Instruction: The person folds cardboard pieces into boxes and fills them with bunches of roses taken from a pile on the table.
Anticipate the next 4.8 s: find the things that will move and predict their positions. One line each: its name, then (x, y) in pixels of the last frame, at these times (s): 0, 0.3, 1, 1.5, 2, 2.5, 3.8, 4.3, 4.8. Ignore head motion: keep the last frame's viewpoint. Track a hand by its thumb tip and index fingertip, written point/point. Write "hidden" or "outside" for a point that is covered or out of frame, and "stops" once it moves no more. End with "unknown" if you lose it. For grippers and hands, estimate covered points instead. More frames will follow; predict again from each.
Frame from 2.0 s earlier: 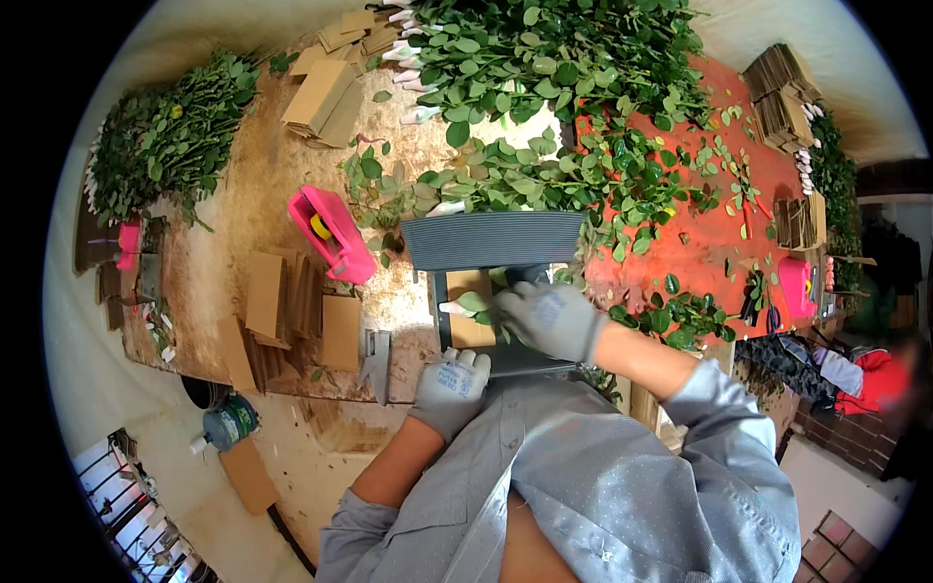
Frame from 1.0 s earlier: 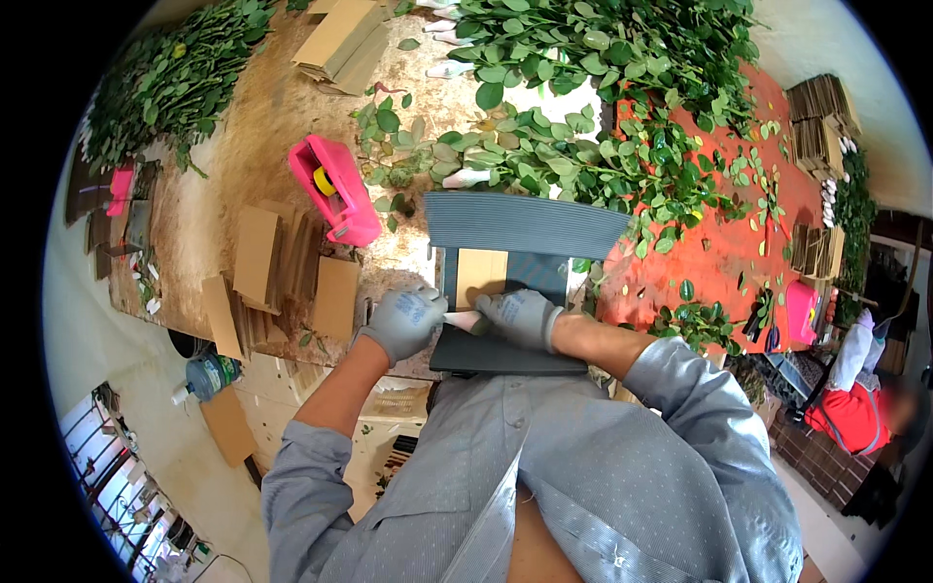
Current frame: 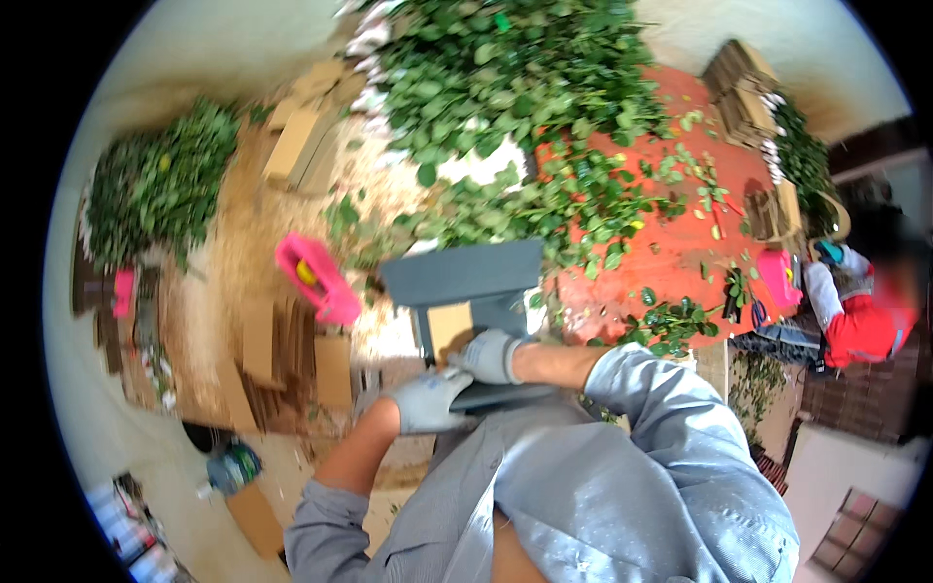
leafy rose stem: (532, 216) (532, 216) (541, 214) (564, 301) (567, 334) (561, 321) (558, 324) (561, 324) (573, 327)
white bud sleeve: (418, 248) (418, 248) (391, 304) (369, 355) (450, 346) (436, 351) (407, 341) (398, 345) (398, 345)
left hand: (468, 418)/(472, 381) (461, 416)/(463, 390) (466, 419)/(466, 389) (469, 411)/(461, 390) (468, 409)/(465, 384) (467, 412)/(463, 394) (400, 382)/(391, 361) (469, 429)/(465, 380) (465, 420)/(473, 379)
right hand: (465, 367)/(457, 362) (459, 371)/(442, 362) (570, 211)/(558, 194) (615, 301)/(605, 281) (596, 326)/(592, 309) (470, 347)/(456, 337) (469, 353)/(453, 341) (467, 364)/(462, 354) (448, 356)/(417, 331)

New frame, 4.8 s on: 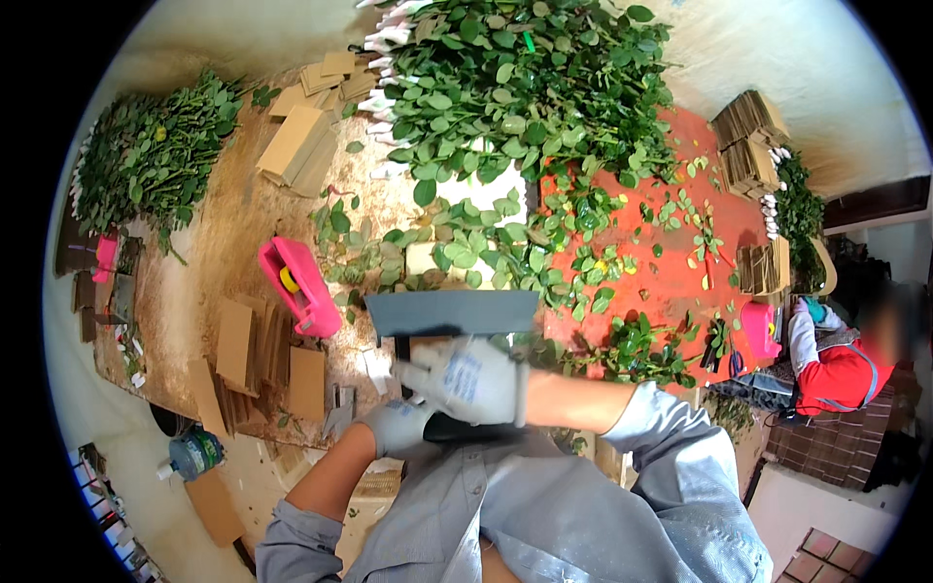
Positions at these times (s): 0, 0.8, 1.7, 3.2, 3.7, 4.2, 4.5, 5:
leafy rose stem: (488, 157) (505, 216) (580, 241) (540, 352) stops
white bud sleeve: (388, 171) (384, 220) hidden hidden (407, 357) (366, 360) (377, 361) (377, 361)
left hand: (437, 448)/(449, 407) (440, 453)/(440, 408) (440, 443)/(444, 396) (432, 419)/(433, 389) (405, 370)/(399, 361) (358, 373)/(354, 361) (404, 406)/(412, 384) (418, 411)/(433, 391)
right hand: (429, 391)/(400, 363) (498, 199)/(491, 176) (624, 271)/(608, 241) (446, 369)/(430, 351) (446, 367)/(430, 345) (448, 365)/(430, 347) (439, 366)/(424, 348) (438, 368)/(421, 353)

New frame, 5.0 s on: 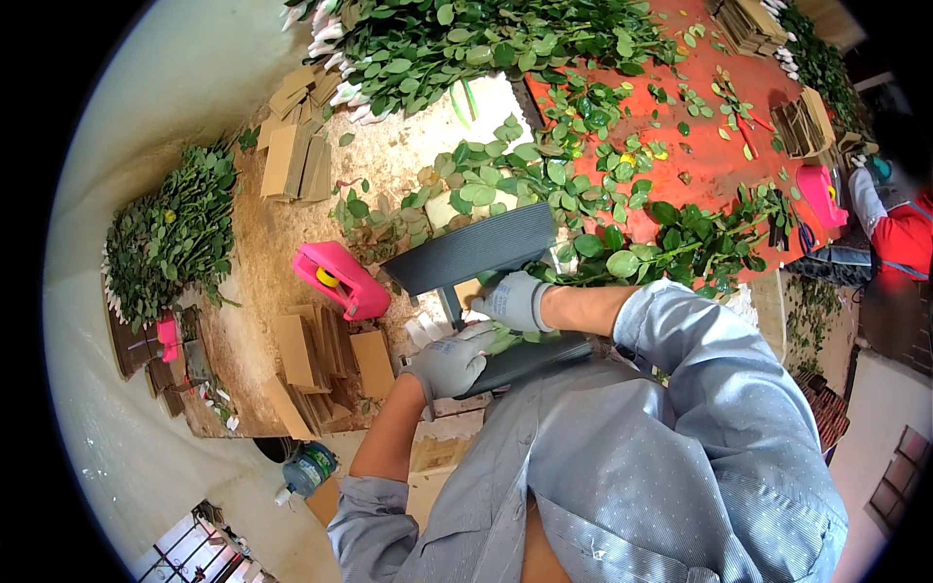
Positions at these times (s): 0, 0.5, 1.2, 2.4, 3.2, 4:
leafy rose stem: (590, 262) (630, 262) hidden hidden hidden hidden
leafy rose stem: hidden hidden hidden outside (524, 34) (492, 30)
right hand: (494, 312)/(473, 302) (568, 278)/(563, 261) (448, 63)/(444, 59) outside (523, 57)/(519, 51) (575, 10)/outside

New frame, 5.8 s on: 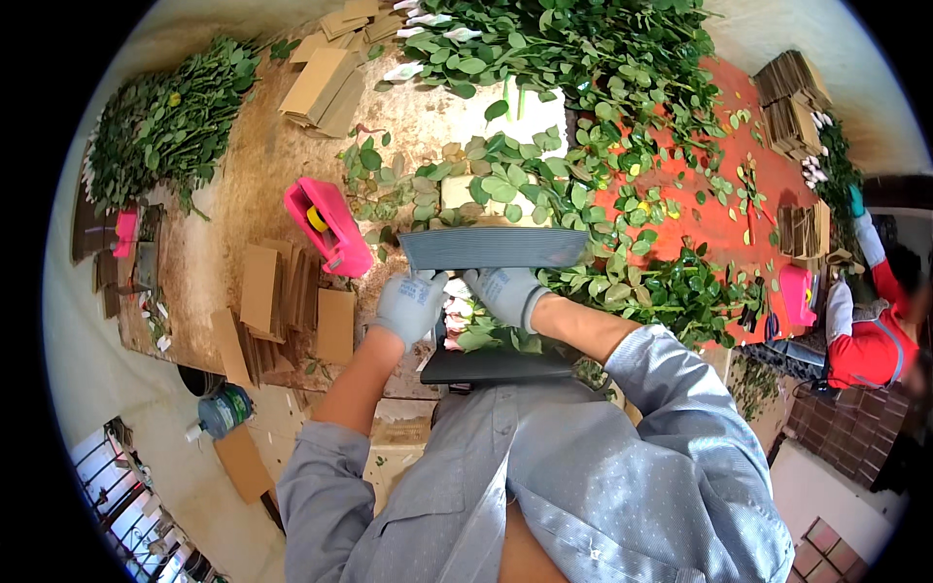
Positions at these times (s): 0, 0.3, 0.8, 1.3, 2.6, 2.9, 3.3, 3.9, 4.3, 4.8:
leafy rose stem: hidden hidden hidden hidden (567, 82) (569, 83) (605, 18) (603, 251) (601, 269) (599, 268)
white bud sleeve: (452, 287) (449, 286) (405, 305) (405, 305) hidden hidden hidden hidden hidden hidden
white bud sleeve: hidden hidden hidden hidden hidden hidden (426, 81) (384, 296) (461, 260) (461, 258)
left hand: (441, 297)/(442, 282) (434, 286)/(432, 284) (458, 344)/(475, 316) (451, 338)/(470, 307) (446, 349)/(464, 319) (445, 353)/(464, 325) (450, 347)/(469, 310) (451, 336)/(467, 307) (459, 338)/(475, 300) (460, 338)/(475, 299)
right hand: (483, 284)/(472, 271) (484, 284)/(474, 266) (475, 292)/(468, 278) (478, 296)/(467, 277) (558, 92)/(557, 82) (552, 96)/(551, 91) (603, 20)/(592, 10) (690, 258)/(663, 240) (637, 283)/(635, 264) (633, 282)/(638, 267)

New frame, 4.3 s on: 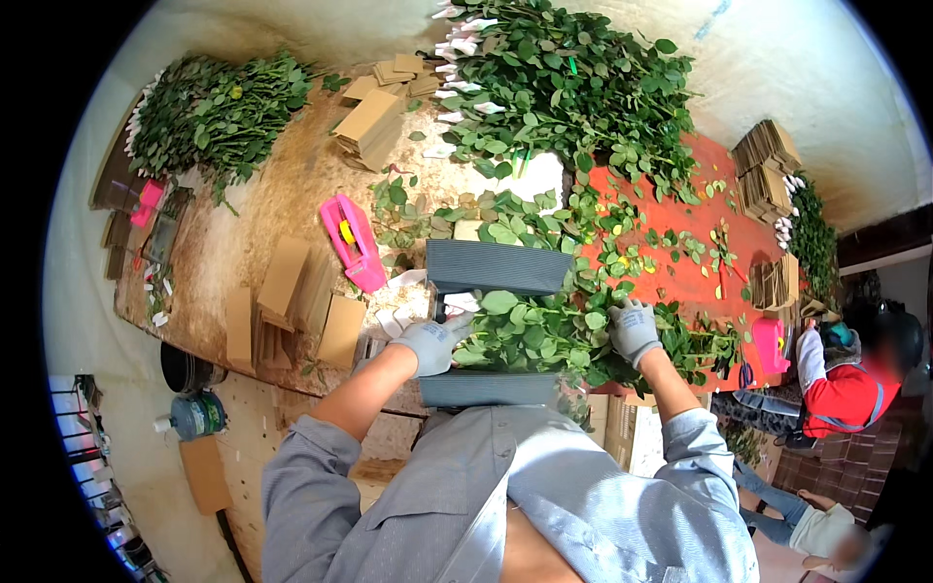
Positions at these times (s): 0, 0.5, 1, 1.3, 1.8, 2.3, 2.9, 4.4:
white bud sleeve: (459, 302) (459, 301) (458, 303) (451, 299) (450, 301) (446, 306) (412, 295) hidden
left hand: (452, 362)/(470, 331) (453, 362)/(470, 330) (453, 365)/(468, 332) (453, 363)/(466, 332) (440, 313)/(441, 298) (429, 316)/(432, 306) (451, 320)/(439, 304) (453, 330)/(451, 316)
right hand: (615, 328)/(613, 312) (612, 327)/(617, 316) (540, 324)/(540, 307) (482, 313)/(481, 301) (480, 309)/(478, 299) (482, 309)/(475, 293) (472, 318)/(475, 302) (533, 333)/(531, 321)

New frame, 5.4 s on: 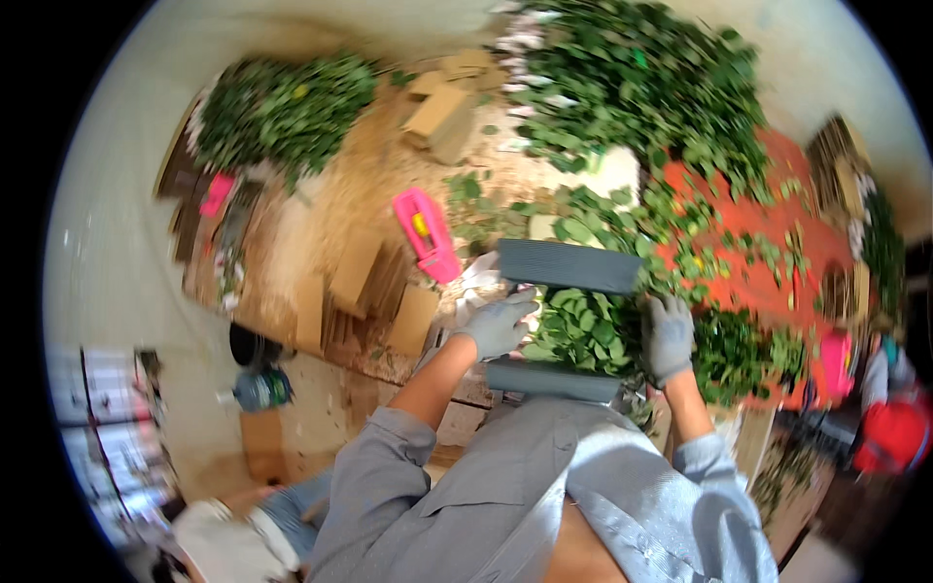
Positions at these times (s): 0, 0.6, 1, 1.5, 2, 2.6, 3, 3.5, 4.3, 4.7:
black corrugated sheet: hidden hidden hidden hidden hidden (587, 374) (592, 376) (550, 431) (639, 530) (695, 443)
left hand: (527, 327)/(535, 306) (438, 336)/(405, 311) (431, 333)/(402, 307) (418, 341)/(394, 322) (483, 452)/(481, 432) (475, 473)/(483, 454) (455, 444)/(466, 425) (483, 446)/(492, 431) (580, 525)/(597, 513) (526, 555)/(538, 541)
right hand: (651, 319)/(649, 299) (659, 343)/(661, 334) (649, 386)/(656, 381) (636, 429)/(641, 426) (574, 469)/(578, 468) (546, 390)/(545, 382) (543, 398)/(546, 394) (524, 467)/(524, 457) outside/(670, 547) (667, 520)/(670, 498)

